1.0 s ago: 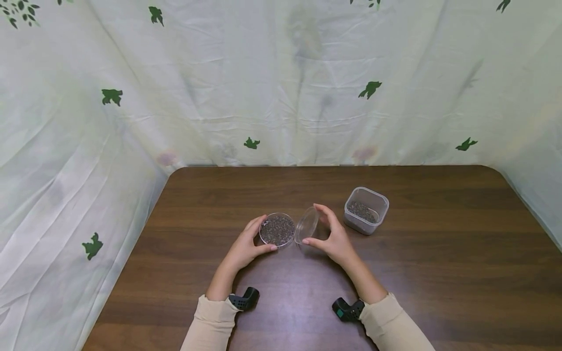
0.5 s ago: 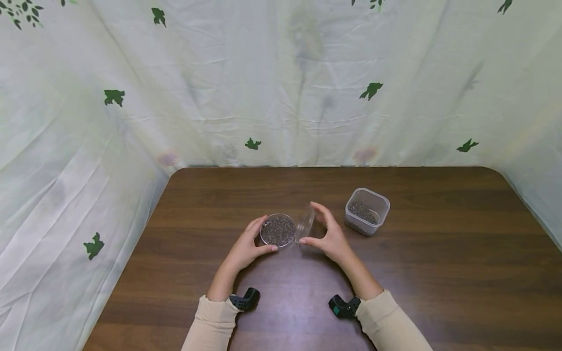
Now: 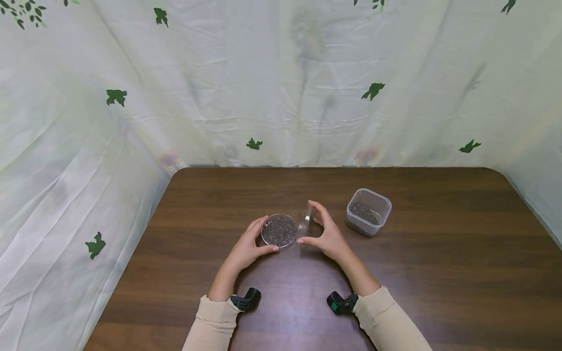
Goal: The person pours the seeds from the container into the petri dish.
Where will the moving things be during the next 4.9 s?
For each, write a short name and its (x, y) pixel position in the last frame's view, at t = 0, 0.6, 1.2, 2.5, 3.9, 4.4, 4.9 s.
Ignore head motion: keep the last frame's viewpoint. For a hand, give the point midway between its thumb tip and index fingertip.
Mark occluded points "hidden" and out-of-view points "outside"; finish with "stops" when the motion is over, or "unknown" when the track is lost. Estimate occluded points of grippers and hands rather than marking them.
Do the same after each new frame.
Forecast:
clear petri dish lid: (305, 222) (302, 221) (298, 222) (288, 225) (283, 228) stops
right hand: (296, 221) (292, 220) (288, 219) (279, 225) (277, 229) stops

